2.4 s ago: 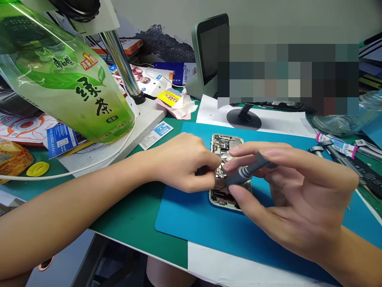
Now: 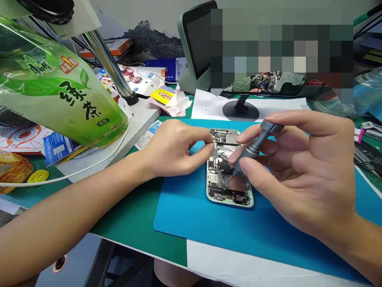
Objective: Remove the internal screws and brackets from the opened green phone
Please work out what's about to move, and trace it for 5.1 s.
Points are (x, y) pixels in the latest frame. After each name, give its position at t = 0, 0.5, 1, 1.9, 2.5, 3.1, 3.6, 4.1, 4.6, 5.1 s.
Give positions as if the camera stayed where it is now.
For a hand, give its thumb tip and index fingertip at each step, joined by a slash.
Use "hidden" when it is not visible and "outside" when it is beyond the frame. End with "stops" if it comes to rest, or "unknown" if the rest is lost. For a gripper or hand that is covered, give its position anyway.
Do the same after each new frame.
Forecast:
dark gray precision screwdriver: (251, 151) (239, 158) (241, 155) (249, 152) (251, 150) (251, 149) (244, 146) (245, 145) (250, 142) (257, 141)
left hand: (209, 145)/(208, 151) (211, 159)/(208, 163) (216, 185)/(214, 184) (207, 170)/(216, 173) (207, 173)/(209, 175) (203, 160)/(215, 162) (206, 166)/(213, 165) (212, 169)/(216, 168) (212, 164)/(213, 169) (214, 162)/(213, 166)
right hand: (238, 159)/(264, 122) (232, 168)/(251, 133) (233, 162)/(258, 130) (238, 159)/(267, 129) (240, 160)/(272, 129) (238, 160)/(272, 126) (234, 154)/(262, 123) (235, 150)/(265, 122) (238, 147)/(269, 121) (245, 145)/(276, 122)

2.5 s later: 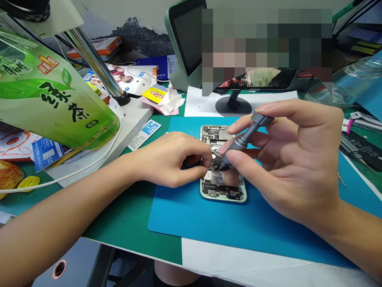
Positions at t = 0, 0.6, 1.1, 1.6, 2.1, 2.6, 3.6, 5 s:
dark gray precision screwdriver: (239, 144) (239, 143) (232, 141) (233, 139) (238, 137) (245, 135) (253, 130) (237, 144)
left hand: (200, 170)/(202, 172) (195, 157)/(208, 159) (198, 163)/(206, 161) (205, 166)/(208, 165) (205, 161)/(206, 165) (207, 158)/(206, 162) (186, 132)/(186, 133) (197, 166)/(180, 173)
right hand: (229, 155)/(257, 122) (228, 155)/(257, 118) (224, 149)/(249, 117) (225, 145)/(250, 115) (228, 142)/(255, 114) (235, 140)/(261, 114) (239, 139)/(278, 104) (219, 158)/(235, 124)

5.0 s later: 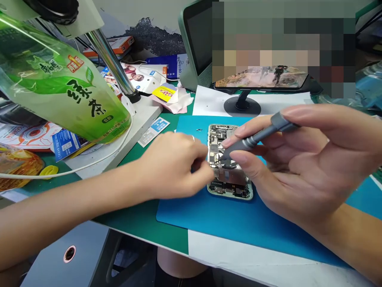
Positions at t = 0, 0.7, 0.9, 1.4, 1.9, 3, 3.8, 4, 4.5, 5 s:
dark gray precision screwdriver: (249, 142) (236, 146) (233, 147) (225, 145) (222, 147) (225, 144) (226, 139) (226, 139) (226, 139) (219, 139)
left hand: (205, 164)/(189, 170) (213, 196)/(195, 207) (213, 195)/(197, 205) (215, 193)/(200, 200) (214, 196)/(198, 202) (216, 198)/(199, 201) stops

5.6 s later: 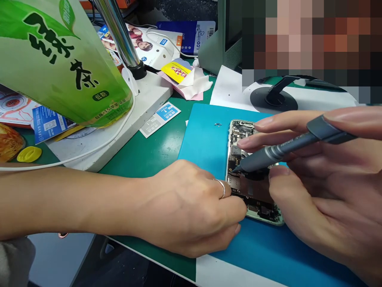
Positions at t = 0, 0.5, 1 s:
right hand: (260, 177)/(306, 118) (252, 171)/(311, 118) (251, 163)/(263, 135)

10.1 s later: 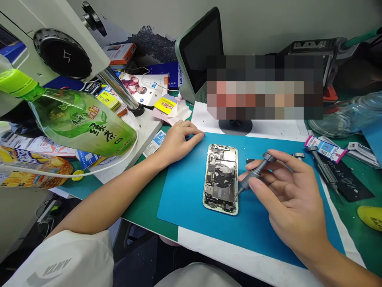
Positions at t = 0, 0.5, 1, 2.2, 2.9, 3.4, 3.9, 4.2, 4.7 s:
dark gray precision screwdriver: (254, 175) (277, 175) (270, 194) (267, 196) stops
silver precision screwdriver: (299, 156) (299, 156) (299, 156) (299, 156) (307, 179) (334, 191) (295, 199) (289, 199) (285, 197)
left hand: (202, 133)/(204, 137) (195, 129)/(193, 141) (203, 181)/(187, 183) (206, 183)/(187, 182) (204, 179)/(188, 181) stops
right hand: (252, 178)/(265, 153) (269, 181)/(288, 145) (265, 197)/(268, 168) (285, 188)/(296, 175) (297, 181)/(307, 162) (336, 177)/(311, 160) (290, 199)/(295, 182) (286, 210)/(292, 191) (306, 168)/(317, 158)

